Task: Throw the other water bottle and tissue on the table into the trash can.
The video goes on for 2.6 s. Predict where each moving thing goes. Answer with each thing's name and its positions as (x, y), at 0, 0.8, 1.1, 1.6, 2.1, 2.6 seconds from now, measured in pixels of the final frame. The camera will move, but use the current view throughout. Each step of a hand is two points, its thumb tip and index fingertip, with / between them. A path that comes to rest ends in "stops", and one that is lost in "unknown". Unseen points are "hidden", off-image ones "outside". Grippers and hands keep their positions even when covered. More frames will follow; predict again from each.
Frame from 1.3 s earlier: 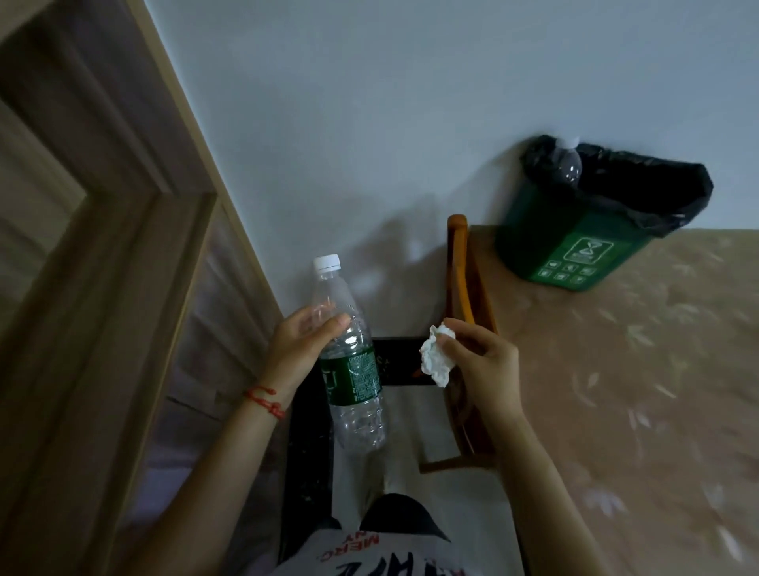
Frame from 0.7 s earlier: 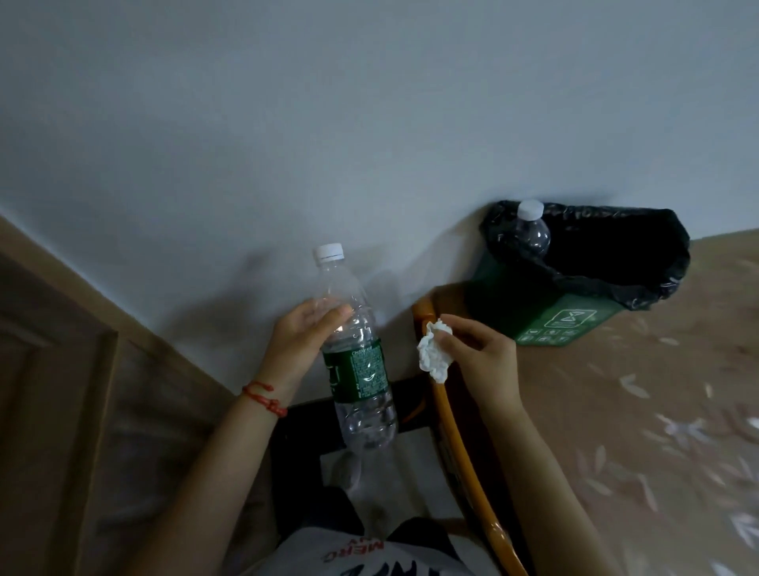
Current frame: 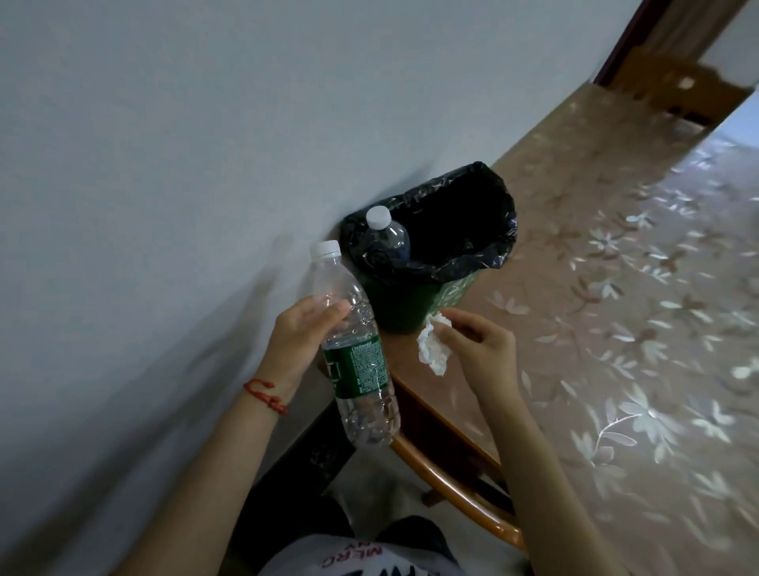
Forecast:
clear plastic water bottle with green label: (353, 349) (371, 324) (385, 301) (439, 220) (429, 198) (445, 254)
crumpled white tissue: (433, 344) (453, 249) (453, 249) hidden hidden hidden
left hand: (350, 303)/(349, 303) (367, 278)/(362, 276) (378, 255)/(373, 250) (438, 162)/(416, 169) (430, 165)/(387, 157) (418, 221)/(387, 198)
right hand: (436, 325)/(438, 310) (458, 215)/(470, 199) (475, 279)/(485, 259) (489, 358)/(495, 342) (476, 379)/(486, 349) (468, 363)/(471, 340)

